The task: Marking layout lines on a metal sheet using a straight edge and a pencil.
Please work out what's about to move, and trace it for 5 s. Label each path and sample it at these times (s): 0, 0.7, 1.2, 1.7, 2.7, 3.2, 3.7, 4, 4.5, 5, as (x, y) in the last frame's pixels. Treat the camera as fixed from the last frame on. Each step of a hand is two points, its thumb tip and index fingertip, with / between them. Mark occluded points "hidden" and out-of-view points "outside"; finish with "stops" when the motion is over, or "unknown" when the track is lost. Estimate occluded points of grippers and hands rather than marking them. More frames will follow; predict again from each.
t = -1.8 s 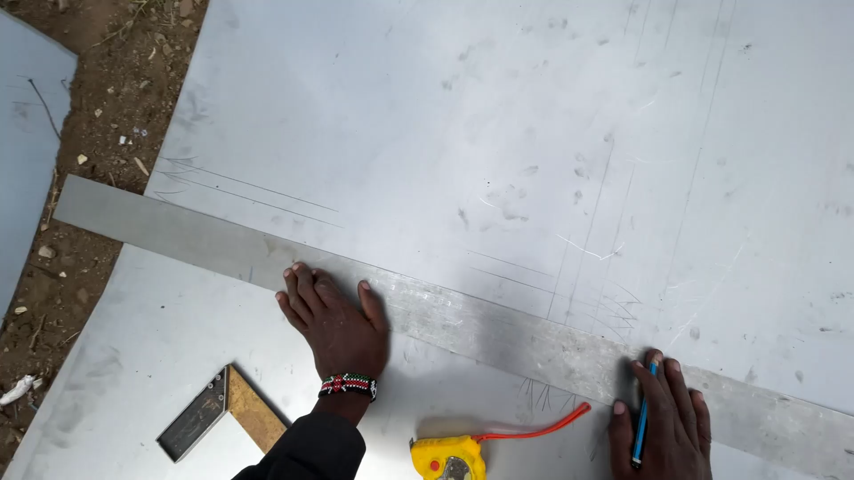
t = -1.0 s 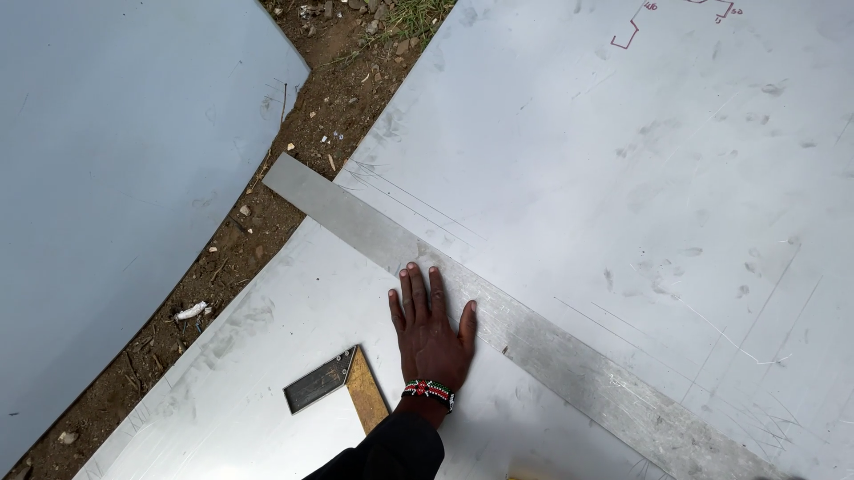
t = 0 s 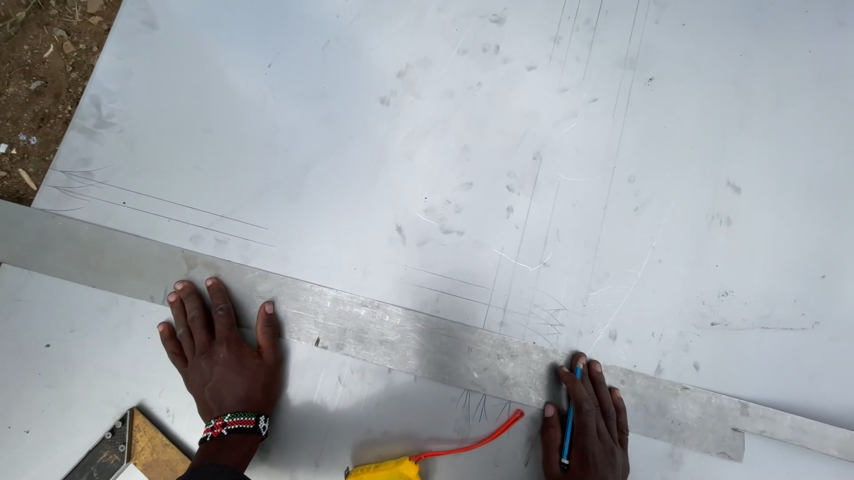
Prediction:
long steel straight edge: (407, 340) (408, 338) (408, 338) (407, 340) (402, 337) (397, 334) (383, 334) (372, 333) (357, 332) (265, 325)
blue pencil: (570, 413) (567, 412) (632, 365) (608, 359) (536, 327) (513, 315) (443, 303) (370, 281) (359, 287) (101, 216)
left hand: (268, 306)/(209, 278) (265, 304)/(208, 276) (267, 303)/(209, 276) (266, 302)/(209, 277) (266, 302)/(207, 277) (264, 300)/(205, 278) (263, 296)/(210, 278) (263, 297)/(209, 277) (261, 298)/(204, 278) (239, 299)/(173, 279)
right hand: (554, 405)/(564, 368) (550, 404)/(561, 366) (609, 347)/(583, 347) (575, 344)/(565, 351) (504, 325)/(501, 331) (477, 318)/(478, 323) (409, 306)/(413, 318) (347, 290)/(349, 302) (331, 293)/(336, 303) (74, 220)/(99, 232)

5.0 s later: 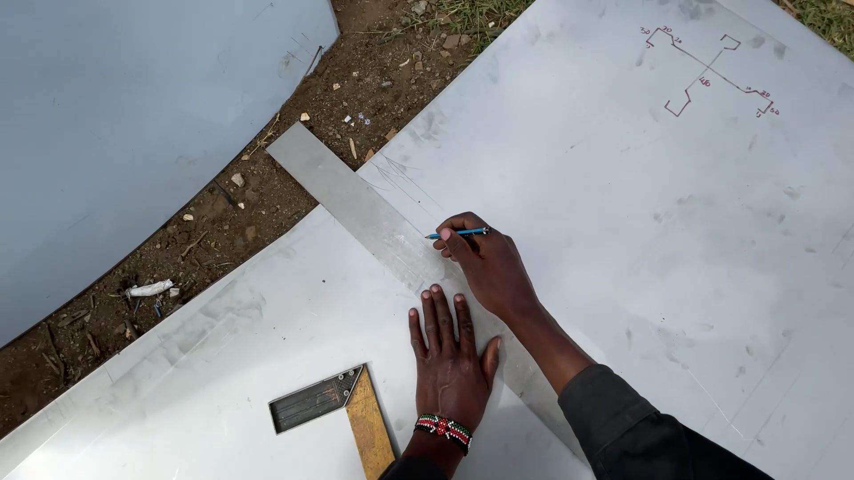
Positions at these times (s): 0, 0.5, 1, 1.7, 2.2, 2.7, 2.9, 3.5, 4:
long steel straight edge: (518, 371) (489, 349) (485, 341) (497, 344) (506, 347) (517, 358) (526, 360) (594, 418) (553, 464)
blue pencil: (458, 233) (378, 170) (368, 165) (424, 203) (477, 253) (446, 219) (499, 268) outside outside
left hand: (498, 335)/(459, 295) (492, 331)/(449, 289) (490, 330)/(446, 288) (486, 327)/(447, 286) (491, 328)/(450, 286) (491, 326)/(452, 286) (494, 328)/(455, 287) (511, 340)/(471, 301) (480, 380)/(447, 341)
right hand: (447, 231)/(441, 240) (368, 166)/(363, 179) (357, 163)/(357, 173) (420, 213)/(426, 243) (470, 262)/(487, 271) (448, 235)/(459, 239) (503, 289)/(528, 296) unknown

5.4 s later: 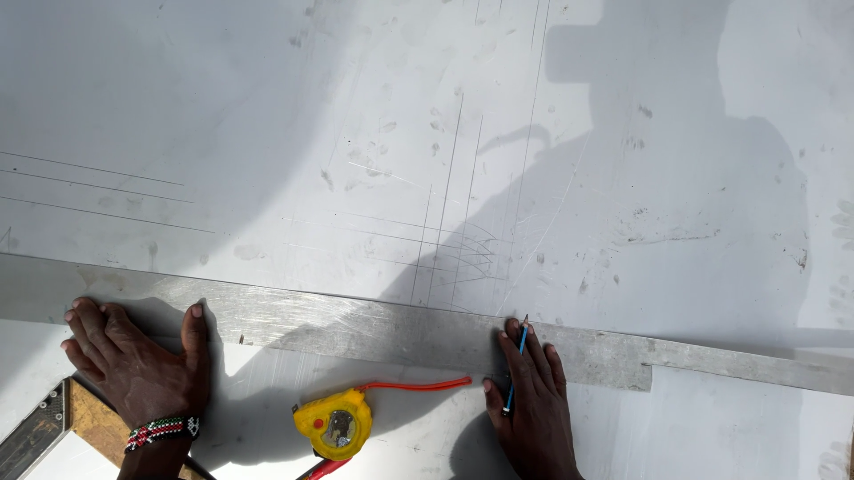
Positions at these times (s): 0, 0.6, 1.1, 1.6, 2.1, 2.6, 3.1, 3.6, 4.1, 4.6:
blue pencil: (516, 363) (521, 362) hidden hidden hidden (525, 359) (524, 355) (482, 341) (484, 342) (507, 307)
left hand: (195, 307)/(110, 303) (197, 306)/(104, 303) (198, 298)/(162, 311) (200, 293)/(119, 298) (200, 303)/(111, 304) (197, 306)/(113, 304) (198, 307)/(113, 306) (197, 305)/(115, 304) (196, 305)/(113, 303) (194, 304)/(107, 302)
right hand: (492, 381)/(500, 333) (500, 382)/(500, 340) outside outside outside (504, 388)/(506, 345) (503, 386)/(507, 340) (501, 397)/(471, 332) (504, 393)/(470, 333) (505, 348)/(489, 306)

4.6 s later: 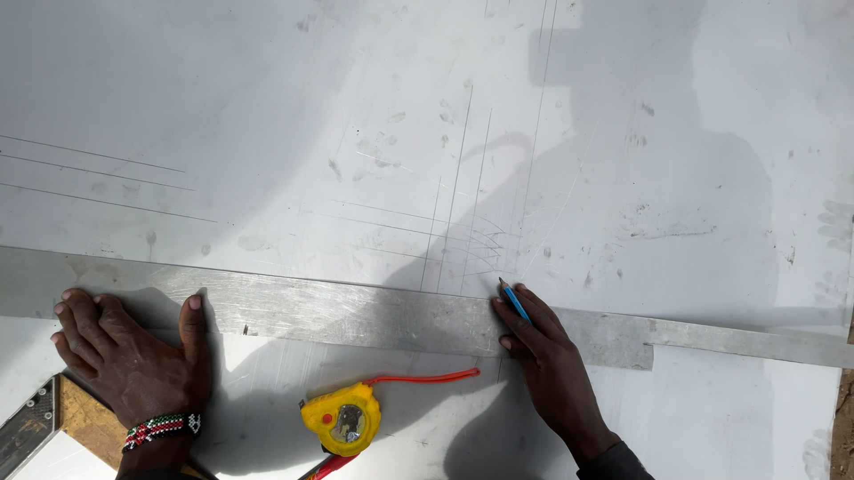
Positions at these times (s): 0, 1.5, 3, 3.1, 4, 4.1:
long steel straight edge: (347, 313) (339, 324) (331, 323) (332, 327) (323, 316) (327, 315)
blue pencil: (515, 301) (492, 339) (488, 330) (488, 332) (507, 324) (510, 322)
left hand: (196, 298)/(101, 295) (177, 302)/(101, 303) (173, 304)/(99, 303) (172, 304)/(95, 304) (172, 303)/(86, 290) (171, 304)/(84, 289)
right hand: (513, 342)/(497, 300) (487, 357)/(483, 328) (478, 365)/(480, 324) (477, 365)/(479, 325) (493, 350)/(497, 316) (494, 349)/(499, 315)

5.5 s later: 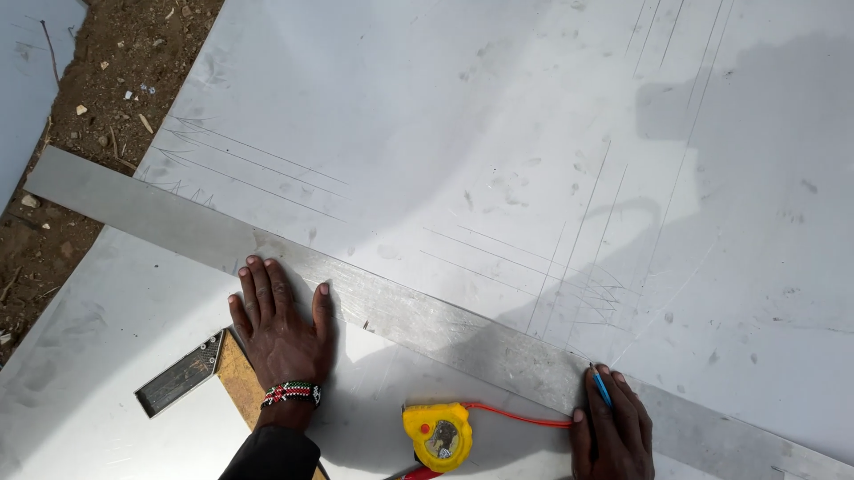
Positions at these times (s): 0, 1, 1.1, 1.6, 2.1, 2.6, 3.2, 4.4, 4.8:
left hand: (322, 287)/(267, 259) (335, 288)/(266, 257) (336, 288)/(267, 258) (334, 287)/(265, 256) (336, 287)/(268, 258) (347, 294)/(284, 269) (573, 380)/(485, 320) stops

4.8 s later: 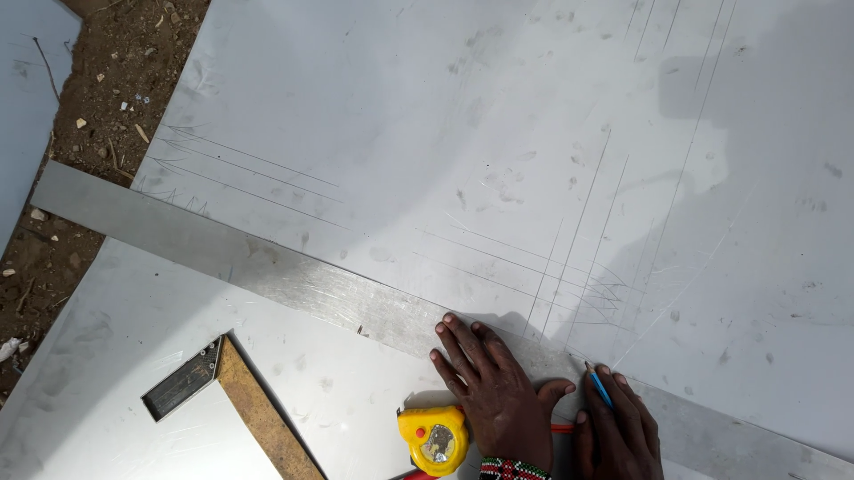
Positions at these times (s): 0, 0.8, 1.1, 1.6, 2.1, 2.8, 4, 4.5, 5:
long steel straight edge: (427, 331) (432, 333) (434, 331) (433, 332) (433, 332) (428, 332) (413, 327) (353, 314) (355, 312)
blue pencil: (599, 385) (690, 368) (645, 368) (650, 376) (666, 378) (505, 320) (400, 286) (316, 313) (326, 314)
left hand: (576, 380)/(473, 324) (574, 379)/(476, 323) (573, 378)/(477, 323) (576, 378)/(477, 323) (573, 376)/(476, 322) (514, 356)/(476, 322) (531, 353)/(486, 308) unknown
right hand: (590, 413)/(589, 377) (632, 403)/(655, 359) (649, 355)/(616, 367) (634, 364)/(619, 378) (640, 360)/(630, 382) (494, 318)/(504, 337) (384, 285)/(381, 289) (361, 324)/(303, 318) (348, 333)/(305, 315)

